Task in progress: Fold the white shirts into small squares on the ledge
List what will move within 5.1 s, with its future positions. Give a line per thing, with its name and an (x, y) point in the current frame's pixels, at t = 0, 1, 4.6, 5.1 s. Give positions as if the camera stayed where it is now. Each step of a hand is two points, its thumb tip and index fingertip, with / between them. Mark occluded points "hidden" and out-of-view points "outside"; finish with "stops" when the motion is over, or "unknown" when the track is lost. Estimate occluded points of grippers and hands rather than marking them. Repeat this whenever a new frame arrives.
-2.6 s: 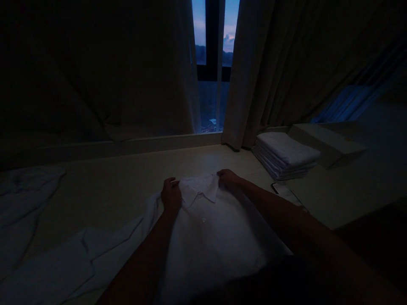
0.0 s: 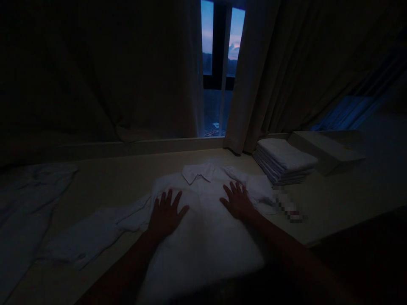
white collared shirt: (203, 222) (206, 221) (211, 267) (200, 239)
left hand: (187, 208)/(181, 193) (193, 260)/(188, 236) unknown
right hand: (222, 200)/(225, 186) (214, 240)/(215, 222) (139, 98)/(138, 102) (166, 119)/(165, 119)

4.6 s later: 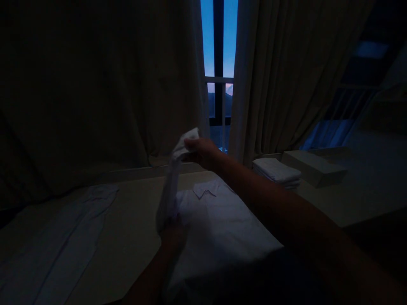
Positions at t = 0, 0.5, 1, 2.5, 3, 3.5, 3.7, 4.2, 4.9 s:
white collared shirt: (216, 227) (210, 228) (208, 228) (212, 226) (207, 229) (204, 226) (205, 226) (203, 226) (196, 227)
right hand: (184, 144)/(182, 145) (192, 151)/(191, 150) unknown

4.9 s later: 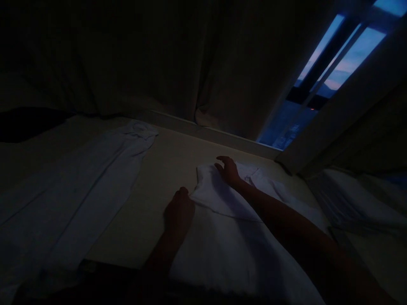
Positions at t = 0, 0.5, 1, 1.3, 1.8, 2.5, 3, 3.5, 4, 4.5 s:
white collared shirt: (243, 222) (246, 225) (255, 224) (253, 224) (253, 225) (252, 231) (255, 232) (256, 225) stops
left hand: (187, 200)/(188, 195) (201, 203)/(196, 207) (213, 204)/(214, 193) (205, 201)/(208, 196) (208, 202)/(202, 204) (198, 233)/(194, 227) unknown
right hand: (218, 165)/(218, 159) (291, 225)/(290, 213) (292, 229)/(287, 225) (294, 231)/(287, 227) (267, 220)/(262, 209) (208, 207)/(207, 192) (206, 207)/(206, 191) (289, 227)/(288, 214) (295, 230)/(287, 221) (273, 209)/(269, 205)

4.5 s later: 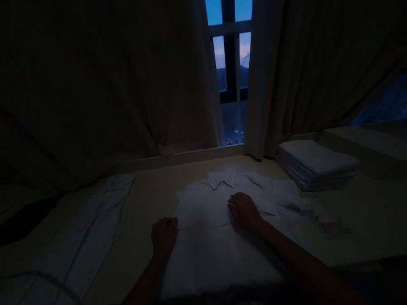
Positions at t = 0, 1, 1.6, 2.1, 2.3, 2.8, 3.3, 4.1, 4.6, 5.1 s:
left hand: (175, 219)/(174, 222) (170, 224)/(173, 226) (168, 226)/(172, 222) (174, 219)/(171, 221) (174, 220)/(171, 215) (186, 200)/(185, 192) (189, 203)/(187, 194) (182, 202)/(179, 194) (236, 214)/(233, 201) (254, 217)/(249, 202)
right hand: (230, 205)/(228, 202) (175, 191)/(181, 191) (174, 212)/(172, 202) (191, 222)/(190, 207) (237, 215)/(237, 203) (215, 179)/(216, 178) (211, 171)/(213, 170) (249, 209)/(249, 197) (290, 202)/(289, 190) (307, 201)/(303, 198)

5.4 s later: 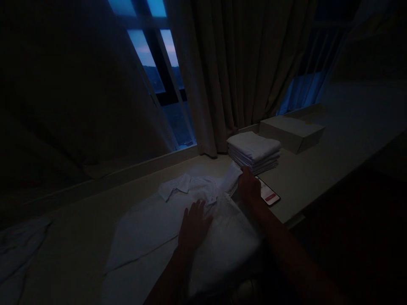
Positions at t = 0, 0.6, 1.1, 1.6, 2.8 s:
white collared shirt: (182, 236) (182, 237) (178, 235) (182, 233) (170, 238)
left hand: (210, 218)/(205, 202) (202, 215)/(199, 202) (205, 216)/(203, 202) (211, 207)/(212, 197) (223, 203)/(221, 191)
right hand: (243, 175)/(242, 170) (249, 177)/(245, 182) (231, 205)/(219, 191) (260, 186)/(260, 179) (219, 69)/(225, 69)

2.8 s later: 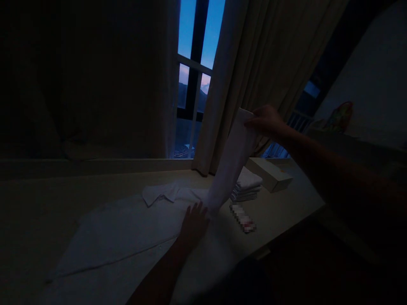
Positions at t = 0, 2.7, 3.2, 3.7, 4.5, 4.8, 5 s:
white collared shirt: (159, 242) (153, 254) (150, 254) (151, 254) (166, 237) (170, 233) (168, 237)
right hand: (248, 125)/(250, 125) (190, 232)/(193, 223) (211, 228)/(209, 219) (214, 225)/(212, 222) (215, 223)/(213, 223) (216, 224)/(214, 225) (218, 223)/(215, 220)

